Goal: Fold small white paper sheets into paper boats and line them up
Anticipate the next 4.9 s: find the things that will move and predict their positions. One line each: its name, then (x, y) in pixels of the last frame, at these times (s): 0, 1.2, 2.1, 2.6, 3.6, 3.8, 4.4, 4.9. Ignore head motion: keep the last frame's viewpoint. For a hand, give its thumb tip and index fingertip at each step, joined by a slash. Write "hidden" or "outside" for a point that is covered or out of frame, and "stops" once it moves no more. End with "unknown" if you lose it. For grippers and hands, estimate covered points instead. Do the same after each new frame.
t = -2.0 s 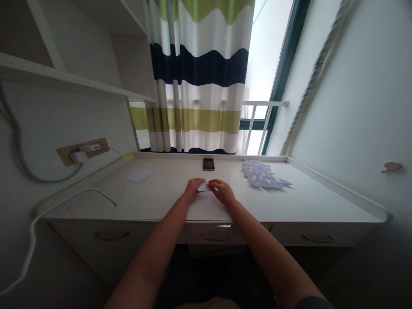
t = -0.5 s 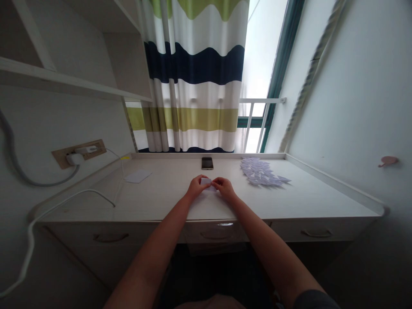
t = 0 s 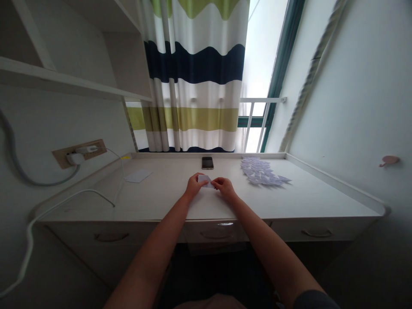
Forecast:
small white origami paper: (205, 180) (209, 184) (212, 188) (212, 189) (212, 191) (212, 191) (213, 187) (210, 185)
left hand: (208, 182)/(205, 178) (209, 181)/(208, 179) (213, 184)/(212, 184) (214, 185)/(212, 187) (215, 186)/(213, 189) (215, 186)/(213, 189) (214, 182)/(213, 187) (211, 181)/(209, 185)

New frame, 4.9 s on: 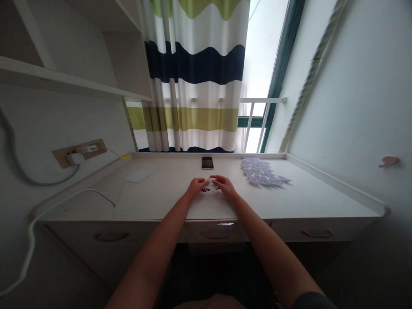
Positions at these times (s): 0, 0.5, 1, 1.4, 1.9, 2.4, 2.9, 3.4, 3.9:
right hand: (213, 181)/(210, 178) (212, 185)/(210, 179) (213, 187)/(213, 182) (211, 187)/(212, 183) (213, 182)/(215, 182) (213, 181)/(216, 182) (215, 179)/(217, 179) stops

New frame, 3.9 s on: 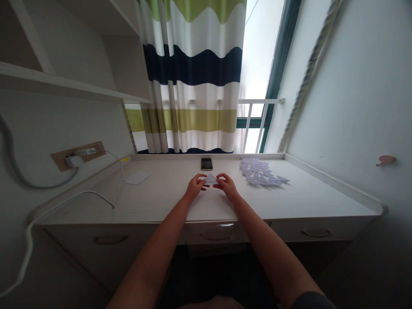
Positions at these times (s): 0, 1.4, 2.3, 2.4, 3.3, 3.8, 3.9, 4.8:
left hand: (207, 179)/(207, 178) (209, 182)/(209, 180) (209, 183)/(209, 183) (209, 183)/(209, 183) (210, 183)/(210, 185) (211, 186)/(211, 185) stops

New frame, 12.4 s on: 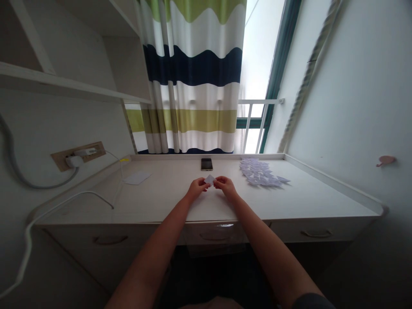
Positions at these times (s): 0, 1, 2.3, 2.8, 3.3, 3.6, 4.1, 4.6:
small white origami paper: (209, 180) (208, 182) (210, 189) (210, 182) stops

